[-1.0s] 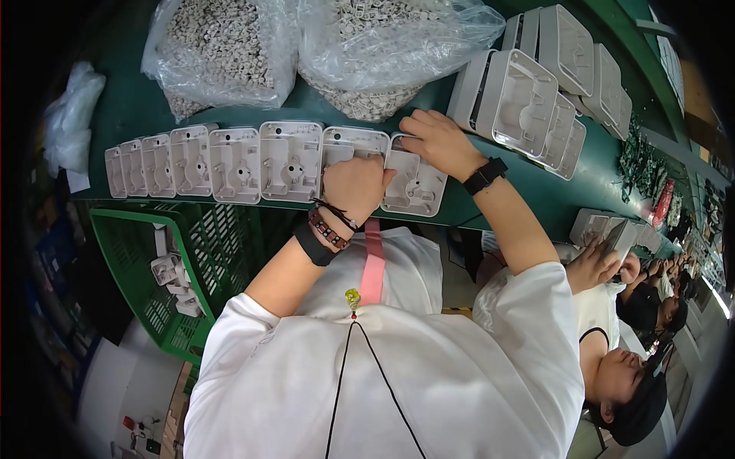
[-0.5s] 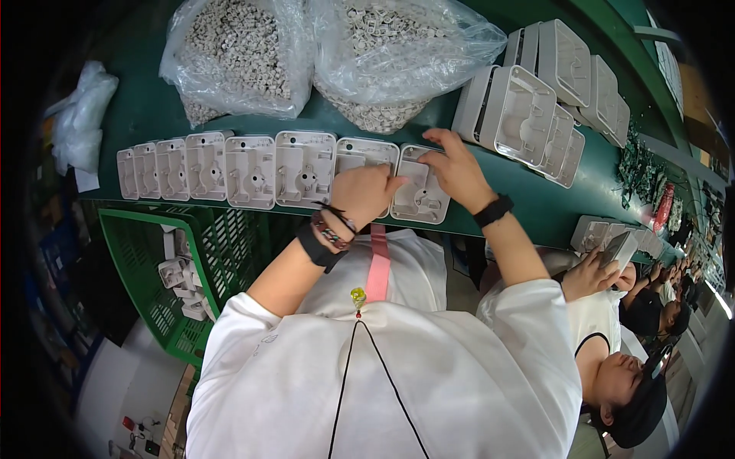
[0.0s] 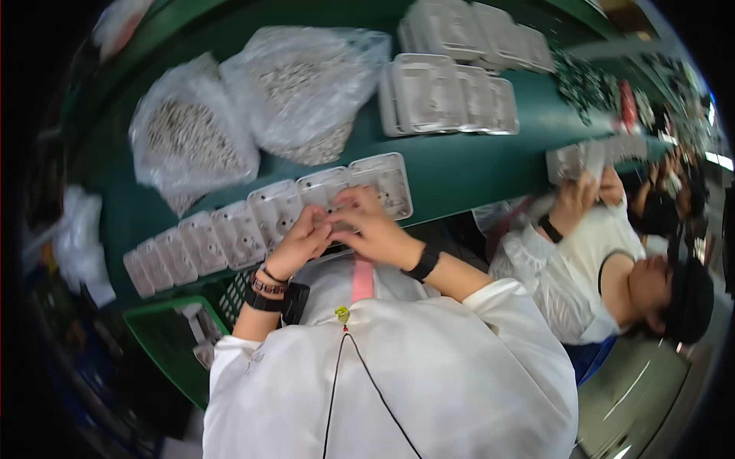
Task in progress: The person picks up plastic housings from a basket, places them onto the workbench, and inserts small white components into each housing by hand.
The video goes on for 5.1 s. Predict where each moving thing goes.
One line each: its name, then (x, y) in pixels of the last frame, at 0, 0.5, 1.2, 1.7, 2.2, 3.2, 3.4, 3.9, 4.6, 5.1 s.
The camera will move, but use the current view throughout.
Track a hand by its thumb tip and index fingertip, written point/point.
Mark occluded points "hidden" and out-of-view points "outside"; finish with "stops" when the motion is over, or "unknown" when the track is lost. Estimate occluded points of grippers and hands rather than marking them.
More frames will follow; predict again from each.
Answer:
handful of small white components: hidden hidden hidden hidden hidden hidden hidden hidden (254, 256) (275, 254)
left hand: (329, 223)/(332, 221) (314, 225)/(325, 227) (306, 220)/(310, 226) (318, 212)/(302, 209) (290, 204)/(299, 210) (273, 217)/(275, 221) (277, 222)/(264, 223) (277, 224)/(261, 222) (226, 233)/(267, 210) (254, 217)/(291, 225)
right hand: (338, 233)/(334, 218) (325, 230)/(326, 221) (314, 228)/(313, 222) (325, 178)/(321, 175) (321, 199)/(308, 193) (284, 217)/(280, 210) (286, 191)/(279, 189) (277, 191)/(268, 194) (273, 246)/(262, 236) (290, 245)/(287, 241)

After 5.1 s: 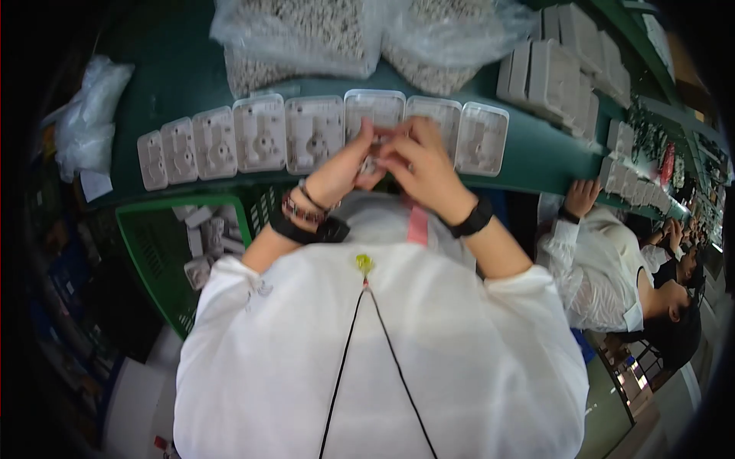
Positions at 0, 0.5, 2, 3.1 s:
white plastic housing: (152, 160) (152, 160) (161, 165) (227, 134)
white plastic housing: (179, 150) (179, 150) (179, 150) (287, 127)
white plastic housing: (215, 143) (215, 143) (215, 143) (344, 129)
white plastic housing: (261, 133) (261, 133) (261, 133) (405, 132)
white plastic housing: (315, 134) (315, 134) (315, 134) (456, 144)
white plastic housing: (373, 122) (373, 122) (373, 122) (506, 150)
white plastic housing: (433, 127) (433, 127) (425, 130) (532, 159)
white plastic housing: (481, 139) (481, 139) (480, 136) (561, 167)
left hand: (364, 115)/(397, 139) (355, 161)/(354, 175) (144, 160)/(144, 169) (217, 131)/(205, 138)
right hand: (389, 159)/(390, 153) (361, 171)/(364, 166) (429, 147)/(434, 126) (528, 156)/(548, 149)

